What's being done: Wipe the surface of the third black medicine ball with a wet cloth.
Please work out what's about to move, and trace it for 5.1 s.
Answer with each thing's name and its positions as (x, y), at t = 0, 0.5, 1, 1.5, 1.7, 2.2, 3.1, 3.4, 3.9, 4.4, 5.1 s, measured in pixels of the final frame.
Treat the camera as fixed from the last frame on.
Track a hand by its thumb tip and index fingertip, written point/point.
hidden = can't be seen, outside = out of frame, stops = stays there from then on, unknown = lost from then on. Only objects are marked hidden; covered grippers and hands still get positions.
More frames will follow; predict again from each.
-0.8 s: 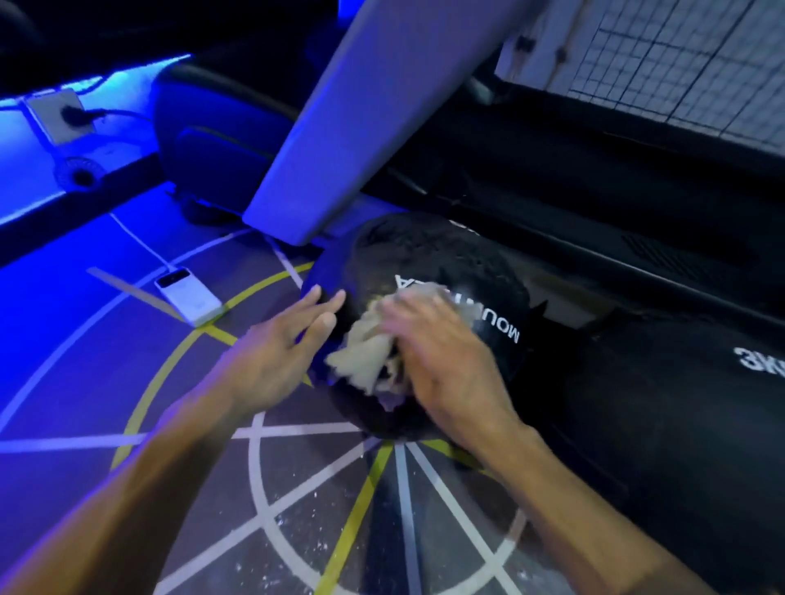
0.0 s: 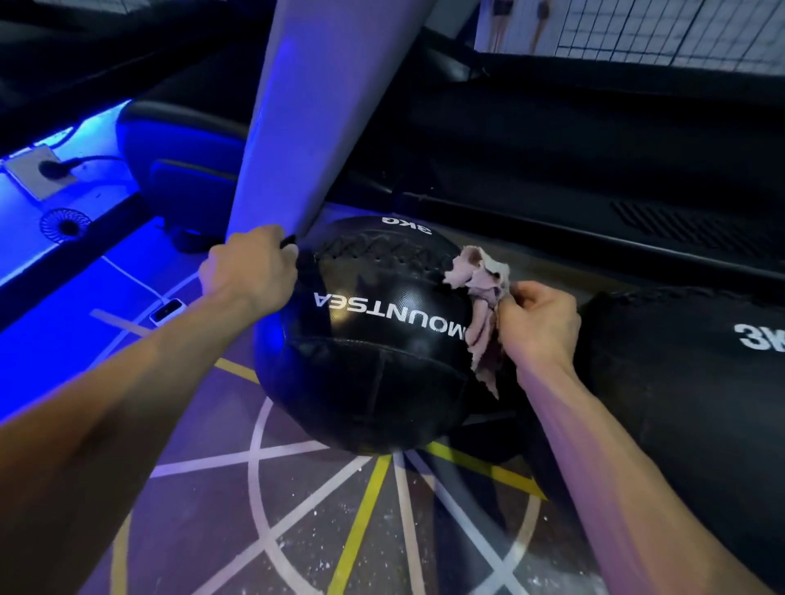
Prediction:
ragged gray-purple cloth: (482, 301) (497, 294) (486, 446) (461, 347) (409, 533) (433, 417) outside hidden hidden hidden hidden
glossy black MOUNTSEA medicine ball: (374, 334) (398, 336) stops
left hand: (287, 243)/(272, 262) (337, 269)/(320, 241) (376, 314)/(360, 247) (376, 316)/(364, 251) (375, 315)/(362, 250) (366, 324)/(342, 274) outside unknown
right hand: (506, 288)/(496, 304) (532, 278)/(518, 280) (524, 428)/(501, 443) (425, 374)/(424, 353) (413, 520)/(403, 526) (412, 466)/(408, 468) outside unknown

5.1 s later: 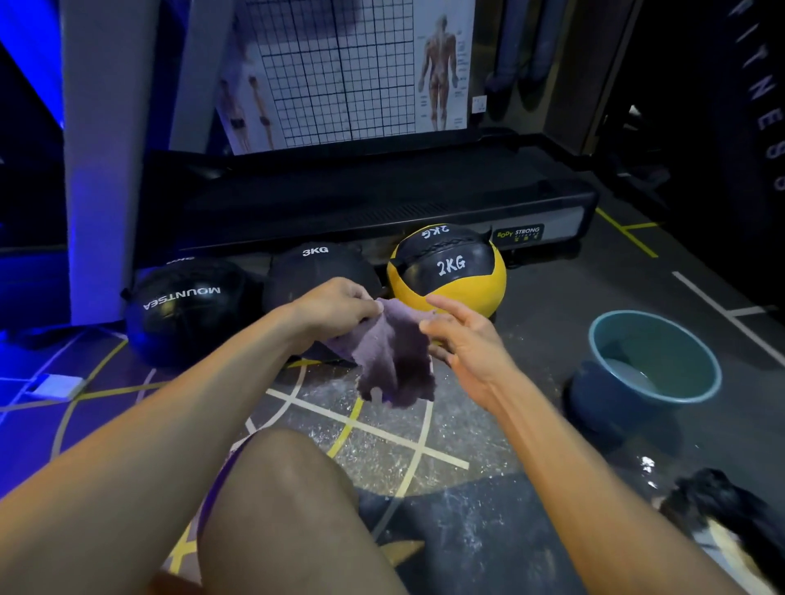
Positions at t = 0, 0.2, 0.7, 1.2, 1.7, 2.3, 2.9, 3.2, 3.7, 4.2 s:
ragged gray-purple cloth: (392, 353) (373, 353) (364, 337) (372, 330) (398, 325) (459, 364) (611, 360) (607, 364) (598, 361) (595, 364)
left hand: (380, 307)/(370, 322) (363, 313)/(360, 323) (359, 301)/(361, 309) (337, 260)/(354, 279) (398, 302)/(391, 265) (443, 343)/(447, 342) (471, 346)/(475, 347) (459, 335)/(461, 339) (426, 334)/(426, 339) (434, 348)/(436, 352)
right hand: (418, 327)/(424, 301) (398, 339)/(386, 314) (393, 325)/(397, 287) (376, 295)/(376, 307) (415, 297)/(419, 288) (470, 355)/(475, 356) (632, 358)/(629, 355) (611, 375)/(620, 366) (606, 373)/(613, 365) (606, 373)/(607, 367)

